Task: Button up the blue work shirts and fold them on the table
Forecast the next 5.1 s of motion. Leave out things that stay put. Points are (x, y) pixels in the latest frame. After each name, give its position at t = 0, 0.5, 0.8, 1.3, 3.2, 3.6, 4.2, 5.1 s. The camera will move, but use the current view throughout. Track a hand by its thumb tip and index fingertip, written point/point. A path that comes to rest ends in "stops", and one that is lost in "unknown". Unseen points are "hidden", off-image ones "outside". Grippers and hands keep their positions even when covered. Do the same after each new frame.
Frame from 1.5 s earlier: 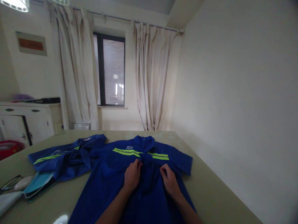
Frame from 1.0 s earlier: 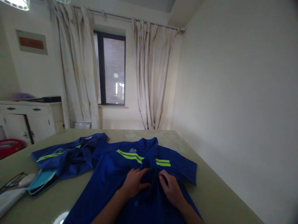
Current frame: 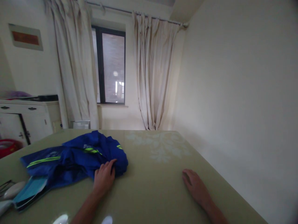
blue work shirt with neon stripes: (95, 154) (98, 156) (98, 156) (97, 155) (158, 218) (155, 222) (146, 221) (148, 197)
left hand: (112, 162)/(116, 156) (155, 183)/(160, 182) (153, 185)/(158, 183) (120, 166)/(116, 155) (145, 185)/(144, 179) (138, 188)/(141, 183) (137, 183)/(140, 171) (139, 164)/(141, 161)
right hand: (184, 175)/(182, 172) (139, 187)/(133, 176) (140, 190)/(134, 176) (139, 187)/(136, 177) unknown

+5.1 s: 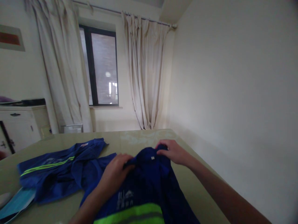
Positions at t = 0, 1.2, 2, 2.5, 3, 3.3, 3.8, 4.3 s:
blue work shirt with neon stripes: (142, 193) (140, 159) (136, 159) (143, 192) (137, 185) (135, 185) (138, 180) (136, 170)
left hand: (132, 162)/(135, 159) (120, 145)/(122, 146) (121, 152)/(123, 154) (124, 165)/(132, 162) (125, 165)/(123, 158) (122, 164)/(122, 165) (118, 161)/(118, 163) (126, 152)/(126, 144)
right hand: (157, 149)/(155, 148) (164, 153)/(158, 150) (160, 148)/(156, 148) (168, 151)/(167, 151) (160, 160)/(159, 157) (161, 156)/(160, 157) (158, 150)/(155, 149) (160, 144)/(159, 136)

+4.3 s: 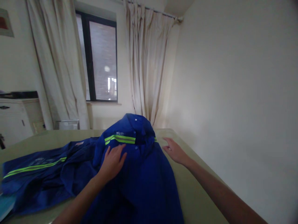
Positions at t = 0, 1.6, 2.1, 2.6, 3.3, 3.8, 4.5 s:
blue work shirt with neon stripes: (135, 174) (135, 188) (136, 186) (136, 188) (131, 177) (130, 177) (133, 176)
left hand: (125, 154)/(124, 145) outside unknown
right hand: (162, 146)/(160, 137) outside/(184, 199) (176, 202)/(170, 200) (174, 199)/(170, 192) (158, 160)/(161, 153) stops

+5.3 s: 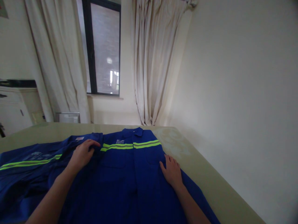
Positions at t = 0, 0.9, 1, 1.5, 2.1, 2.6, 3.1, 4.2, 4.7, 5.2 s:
blue work shirt with neon stripes: (132, 176) (136, 176) (136, 177) (126, 177) (119, 173) (118, 174) (131, 170) (134, 172) (135, 171) (135, 174)
left hand: (94, 148)/(99, 145) (129, 163)/(128, 154) (128, 162)/(128, 153) (141, 157)/(143, 151) (134, 159)/(136, 154) (133, 159)/(135, 155) (136, 154)/(138, 151) (133, 175)/(136, 167) (131, 184)/(133, 171) (126, 202)/(136, 202)
right hand: (162, 162)/(165, 155) (165, 161)/(162, 155) (163, 163)/(158, 157) (139, 178)/(137, 179) (146, 142)/(144, 148) (134, 144)/(138, 140) (167, 135)/(165, 131) (139, 177)/(140, 163) outside/(134, 216) outside/(138, 217)

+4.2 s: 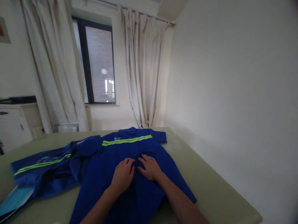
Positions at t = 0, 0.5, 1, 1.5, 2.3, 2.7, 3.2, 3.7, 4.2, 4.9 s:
left hand: (132, 167)/(134, 161) (131, 175)/(133, 165) (128, 186)/(135, 186) (133, 172)/(136, 168) (134, 176)/(135, 177) (143, 203)/(144, 188) (134, 175)/(131, 182) (139, 189)/(137, 187) (137, 185)/(140, 184) (135, 182)/(136, 181)
right hand: (138, 169)/(138, 159) (134, 212)/(135, 194) (140, 201)/(138, 196) (139, 208)/(138, 196) (143, 165)/(141, 165) (145, 166)/(146, 163) (143, 171)/(142, 169) (142, 174)/(139, 170) (143, 174)/(138, 171) (139, 181)/(134, 179)

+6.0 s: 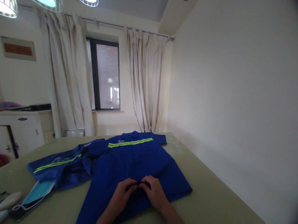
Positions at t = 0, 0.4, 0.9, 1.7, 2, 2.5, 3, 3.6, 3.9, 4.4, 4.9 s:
left hand: (137, 185)/(139, 186) (136, 185)/(138, 187) (135, 188)/(135, 190) (138, 189)/(135, 187) (139, 188)/(136, 190) (139, 194)/(141, 202) (132, 181)/(134, 181) (138, 186)/(141, 178) (139, 188)/(142, 181) (137, 196)/(141, 184) (137, 204)/(142, 191)
right hand: (139, 183)/(139, 184) (139, 185)/(139, 186) (138, 188)/(138, 190) (139, 189)/(141, 192) (137, 189)/(140, 192) (138, 193)/(138, 181) (143, 183)/(140, 179) (146, 179)/(144, 172) (148, 179)/(144, 171) (143, 178)/(140, 178) (141, 179)/(141, 178)

